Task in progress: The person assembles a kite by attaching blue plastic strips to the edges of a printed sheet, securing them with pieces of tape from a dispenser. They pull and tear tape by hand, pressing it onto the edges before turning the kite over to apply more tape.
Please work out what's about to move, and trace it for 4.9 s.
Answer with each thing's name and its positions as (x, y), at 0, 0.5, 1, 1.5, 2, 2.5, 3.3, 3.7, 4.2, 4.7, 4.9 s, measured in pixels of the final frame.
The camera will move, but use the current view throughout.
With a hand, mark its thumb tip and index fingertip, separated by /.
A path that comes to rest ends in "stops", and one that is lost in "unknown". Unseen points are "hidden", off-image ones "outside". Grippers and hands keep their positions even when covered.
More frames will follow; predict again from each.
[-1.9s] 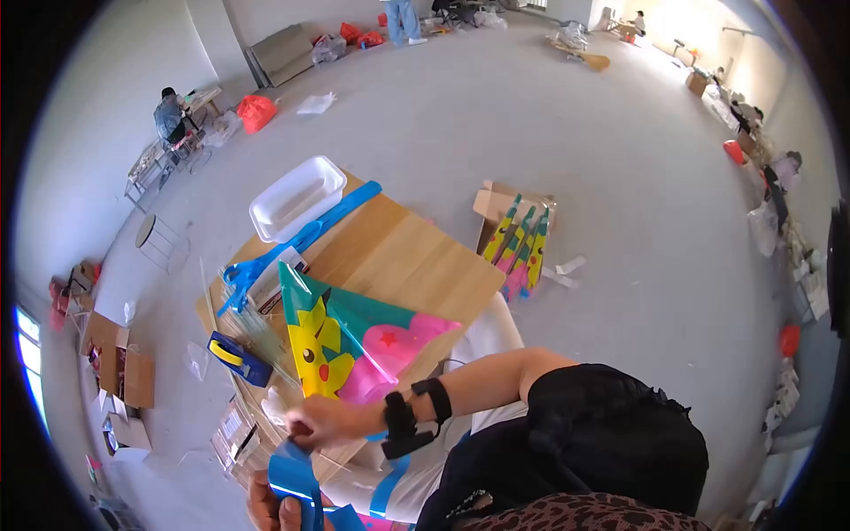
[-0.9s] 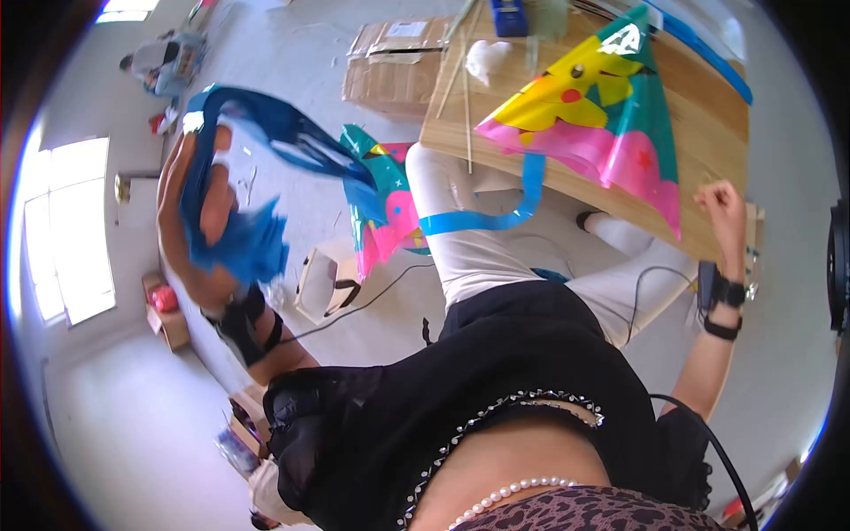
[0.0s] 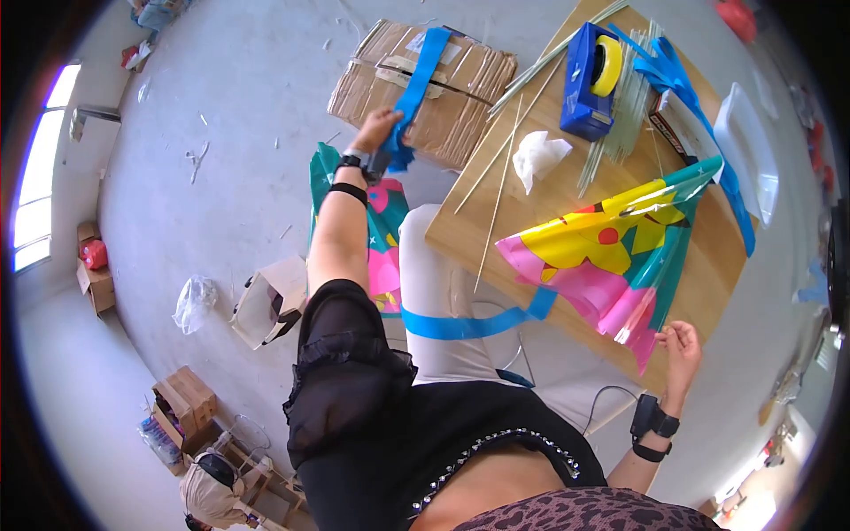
bundle of blue plastic strips: (418, 86) (425, 89) (423, 95) (418, 100) (436, 80) stops
single blue plastic strip: hidden hidden hidden (392, 106) (369, 89) (594, 431) (586, 451) (592, 454) (615, 427) (615, 393) (620, 386)
left hand: (403, 113)/(406, 117) (411, 134)/(398, 143) (405, 136)/(391, 139) (386, 119)/(382, 124) (356, 79)/(356, 74) (547, 429)/(552, 422) (444, 426)/(438, 426) (493, 441)/(519, 416) (638, 417)/(638, 408) (622, 389)/(616, 389) (631, 377)/(622, 379)
right hand: (672, 328)/(672, 324) (648, 291)/(645, 285) (622, 290)/(621, 284) (520, 244)/(518, 243) (455, 276)/(452, 247) (649, 425)/(592, 403) (722, 455)/(728, 440) (704, 444)/(703, 430) (664, 411)/(663, 399) (646, 380)/(650, 372) (651, 370)/(656, 363)

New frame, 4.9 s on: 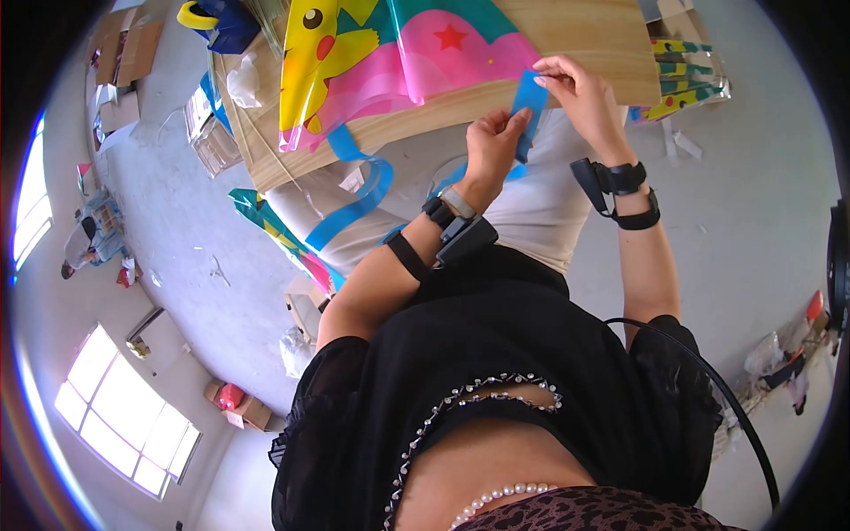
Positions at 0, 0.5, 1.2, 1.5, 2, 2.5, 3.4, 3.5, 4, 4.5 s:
single blue plastic strip: (523, 133) (520, 129) (519, 128) (519, 128) (520, 129) (440, 170) (435, 176) (436, 176) (438, 175) (420, 184)
left hand: (528, 111)/(529, 123) (524, 102)/(527, 117) (520, 104)/(524, 118) (519, 104)/(523, 117) (519, 104)/(522, 119) (520, 105)/(522, 116) (515, 106)/(520, 119) (515, 105)/(520, 119) (515, 106)/(519, 120) (492, 145)/(494, 149)
right hand: (542, 79)/(540, 65) (555, 63)/(560, 52) (548, 65)/(553, 55) (546, 65)/(553, 56) (527, 69)/(550, 55) stops

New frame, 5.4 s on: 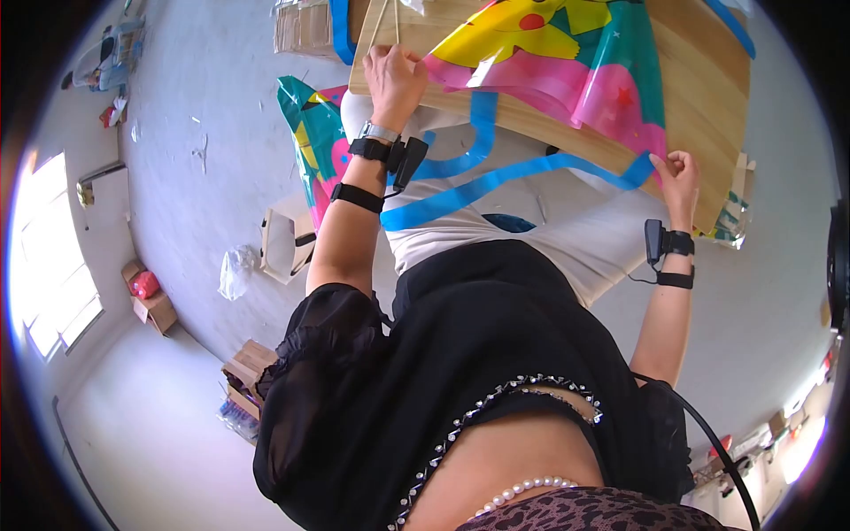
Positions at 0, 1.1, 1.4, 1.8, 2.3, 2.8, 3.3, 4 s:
Pikachu printed kite sheet: (578, 53) (592, 64) (588, 72) (573, 85) (570, 81) (566, 81) stops
single blue plastic strip: (518, 171) (460, 191) (447, 194) (501, 181) (526, 183) (535, 186) stops
left hand: (421, 65)/(412, 53) (557, 153)/(550, 131) (561, 151)/(555, 122) (606, 192)/(624, 181) (629, 205)/(629, 180) (644, 174)/(624, 156) (643, 166)/(606, 145) (642, 163)/(608, 146)

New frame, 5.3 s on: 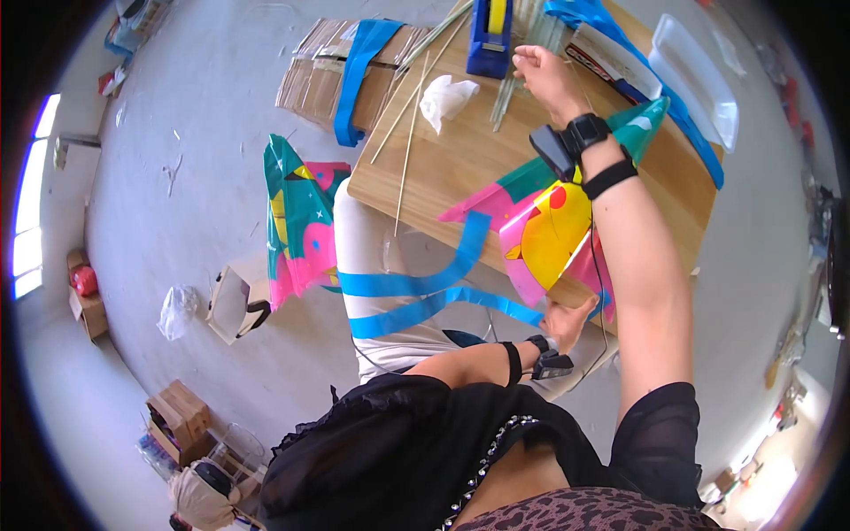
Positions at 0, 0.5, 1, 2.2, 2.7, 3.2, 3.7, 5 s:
single blue plastic strip: (458, 295) (459, 292) (458, 292) (478, 296) (509, 314) (507, 313) (504, 312) (511, 314)
piece of clear tape: hidden (494, 48) (495, 64) (626, 185) (624, 295) (610, 294) stops
left hand: (594, 297)/(562, 288) (598, 297)/(570, 290) (596, 297)/(570, 288) (597, 298)/(586, 291) (602, 300)/(580, 282) stops
right hand: (509, 55)/(510, 54) (494, 38)/(498, 46) (490, 53)/(491, 58) (646, 178)/(624, 181) (623, 303)/(621, 298) (613, 297)/(612, 292) (609, 297)/(609, 293) (610, 296)/(636, 294)

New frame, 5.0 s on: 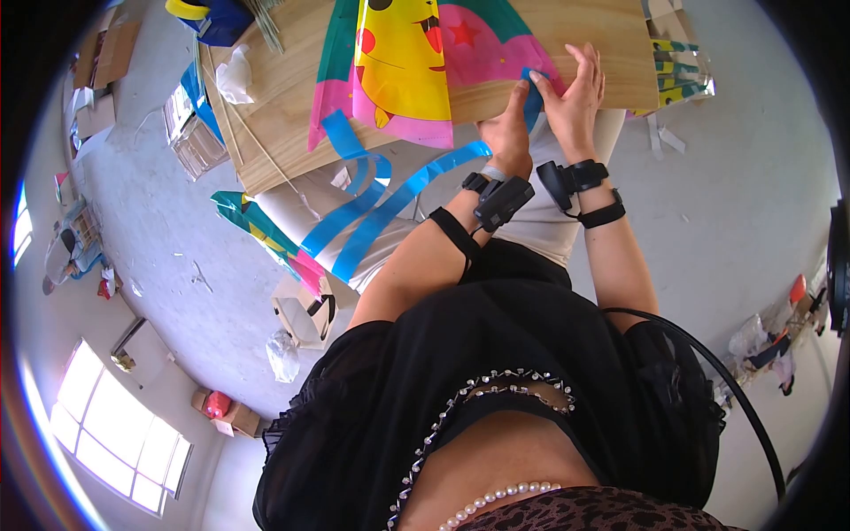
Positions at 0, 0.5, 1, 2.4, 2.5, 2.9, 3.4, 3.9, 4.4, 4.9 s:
Pikachu printed kite sheet: (412, 64) (412, 64) (412, 64) (412, 54) (411, 56) (414, 59) (418, 62) (428, 19) (433, 13) (424, 15)
single blue plastic strip: (429, 173) (429, 173) (430, 175) (425, 196) stops
left hand: (524, 83)/(492, 84) (524, 84)/(492, 87) (526, 85)/(492, 85) (292, 136)/(299, 123) (280, 141)/(287, 128) (264, 131)/(268, 118) (255, 121)/(254, 110) (332, 99)/(335, 93) (333, 116)/(330, 106) (341, 113)/(341, 102)
right hand: (534, 72)/(565, 47) (532, 61)/(573, 32) (536, 54)/(574, 29) (547, 54)/(555, 53) (545, 55)/(552, 53) (544, 62)/(553, 54) (546, 62)/(552, 59) (558, 55)/(563, 57) (562, 59)/(568, 57) (558, 63)/(566, 61)

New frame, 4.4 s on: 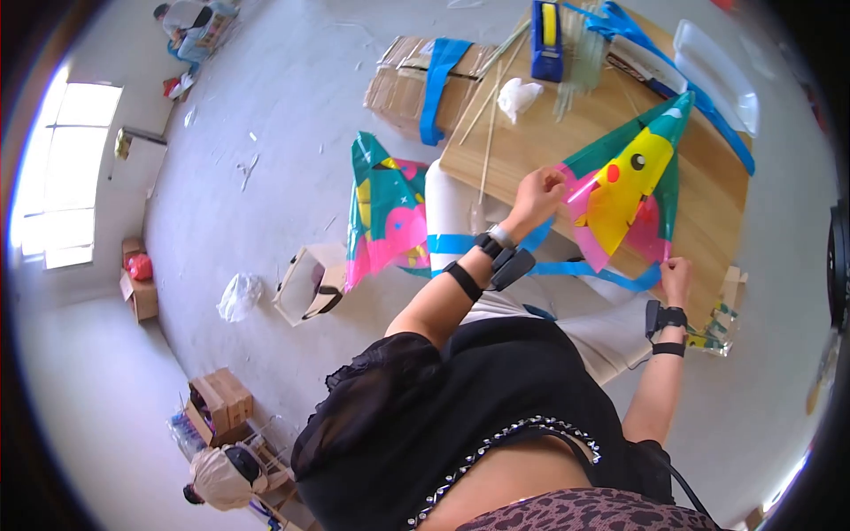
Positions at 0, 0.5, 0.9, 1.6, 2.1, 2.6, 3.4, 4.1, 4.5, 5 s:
Pikachu printed kite sheet: (628, 186) (628, 184) (625, 185) (622, 190) (618, 193) (629, 205) (627, 206) (595, 184) stops
left hand: (563, 187)/(561, 180) (564, 190)/(565, 184) (564, 192)/(564, 186) (527, 159)/(528, 155) (549, 172)/(548, 166) (573, 186)/(575, 158) (607, 210)/(608, 183) (542, 118)/(541, 99) (583, 175)/(592, 152) (621, 233)/(626, 207)
right hand: (664, 263)/(667, 264) (664, 263)/(667, 265) (663, 261)/(665, 264) (662, 263)/(664, 263) (665, 260)/(666, 262) (685, 266)/(687, 265) (694, 262)/(697, 260) (706, 266)/(710, 264) (703, 267)/(706, 264) (699, 262)/(698, 261)

